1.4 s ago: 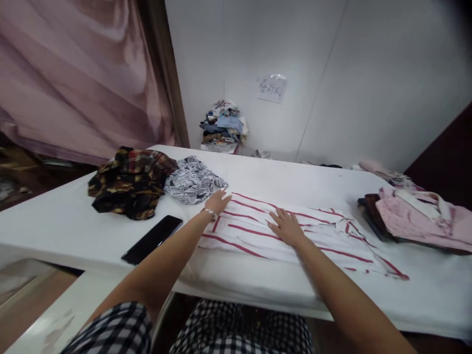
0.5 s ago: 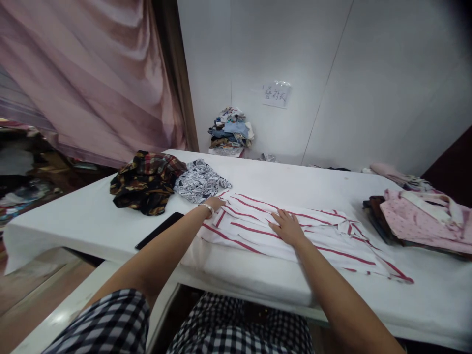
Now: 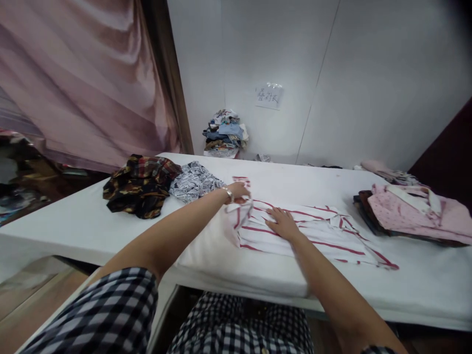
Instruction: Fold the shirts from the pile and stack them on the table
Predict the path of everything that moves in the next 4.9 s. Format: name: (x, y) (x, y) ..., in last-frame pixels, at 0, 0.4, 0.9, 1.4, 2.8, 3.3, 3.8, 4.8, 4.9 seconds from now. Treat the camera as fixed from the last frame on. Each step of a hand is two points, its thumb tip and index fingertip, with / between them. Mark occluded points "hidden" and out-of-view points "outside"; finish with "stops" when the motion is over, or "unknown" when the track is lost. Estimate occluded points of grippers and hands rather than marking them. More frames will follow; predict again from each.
white shirt with red stripes: (299, 230) (303, 232) (303, 231) (301, 229) (294, 230) (281, 224) (291, 232) (281, 232) (281, 232)
left hand: (254, 195)/(252, 192) (257, 197)/(253, 195) (252, 210)/(246, 211) (249, 212)/(246, 212) (253, 210)/(246, 210) (260, 189)/(255, 185) (268, 208)/(264, 204) unknown
right hand: (267, 220)/(267, 209) (296, 206)/(297, 201) (266, 202)/(272, 193) unknown

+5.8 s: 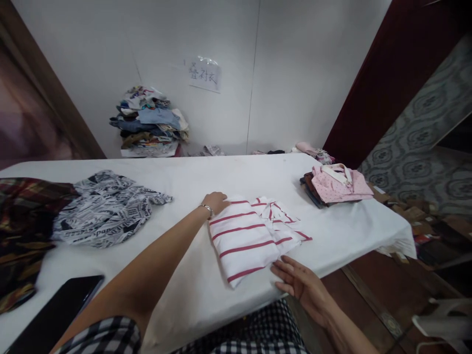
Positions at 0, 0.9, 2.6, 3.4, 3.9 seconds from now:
white shirt with red stripes: (251, 236) (253, 239) (236, 243) (236, 240) (232, 238)
left hand: (232, 204)/(227, 206) (255, 211)/(247, 207) (206, 240)/(204, 237) (227, 246)/(229, 227) (232, 258)/(239, 255)
right hand: (290, 264)/(283, 256) (268, 250)/(270, 253) (269, 250)/(267, 232) (242, 260)/(240, 239) (261, 267)/(255, 254)

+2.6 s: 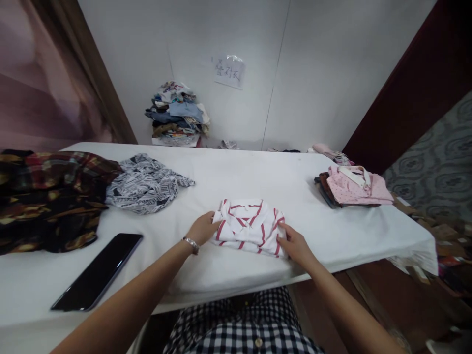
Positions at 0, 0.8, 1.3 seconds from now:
left hand: (223, 219)/(221, 217) (241, 227)/(243, 212) (245, 237)/(251, 237)
right hand: (278, 237)/(277, 222) (253, 241)/(252, 224) (271, 247)/(266, 236)

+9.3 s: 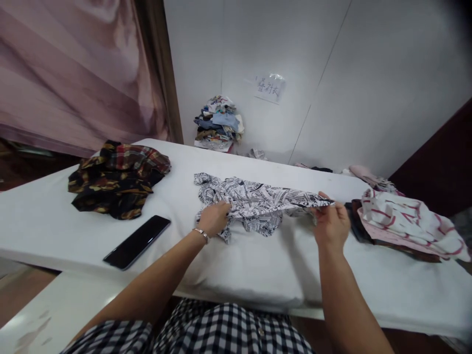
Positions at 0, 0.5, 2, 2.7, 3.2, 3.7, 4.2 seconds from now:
black and white newsprint shirt: (254, 202) (260, 207) (268, 217) (276, 200) (274, 138) (256, 186) (250, 208)
left hand: (227, 217)/(234, 209) (224, 182)/(230, 175) (266, 173)/(273, 172) (260, 215)/(252, 204) (252, 166)/(250, 158) (264, 181)/(263, 179) (245, 233)/(258, 233)
right hand: (326, 203)/(323, 201) (316, 212)/(317, 203) (294, 222)/(292, 193) (294, 176)/(289, 173) (315, 98)/(301, 88) (317, 192)/(315, 190) (307, 215)/(317, 211)

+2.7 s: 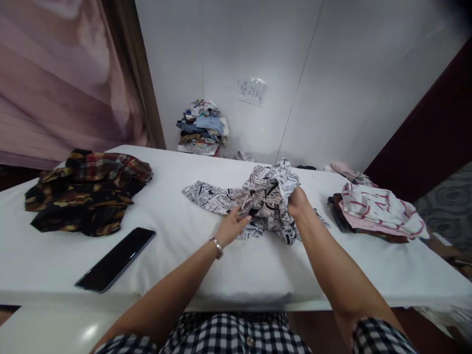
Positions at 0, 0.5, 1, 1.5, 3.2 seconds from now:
black and white newsprint shirt: (264, 201) (258, 140) (244, 189) (240, 211) (253, 215)
left hand: (250, 217)/(242, 207) (239, 169)/(237, 161) (252, 183)/(251, 181) (236, 237)/(249, 234) (232, 165)/(230, 161)
right hand: (280, 176)/(275, 174) (292, 103)/(279, 94) (302, 190)/(301, 188) (295, 212)/(304, 208) (307, 190)/(307, 186)

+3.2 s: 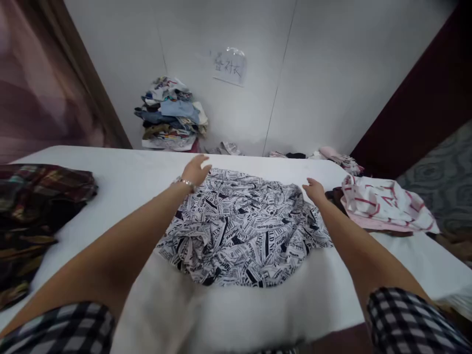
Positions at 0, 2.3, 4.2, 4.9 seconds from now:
black and white newsprint shirt: (243, 226) (236, 226) (252, 234) (230, 236)
left hand: (209, 166)/(207, 160) (172, 279)/(176, 279) (158, 216)/(162, 217) (107, 244)/(109, 231)
right hand: (304, 187)/(303, 182) (298, 182)/(297, 179) (307, 290)/(299, 291) (311, 291)/(293, 269)

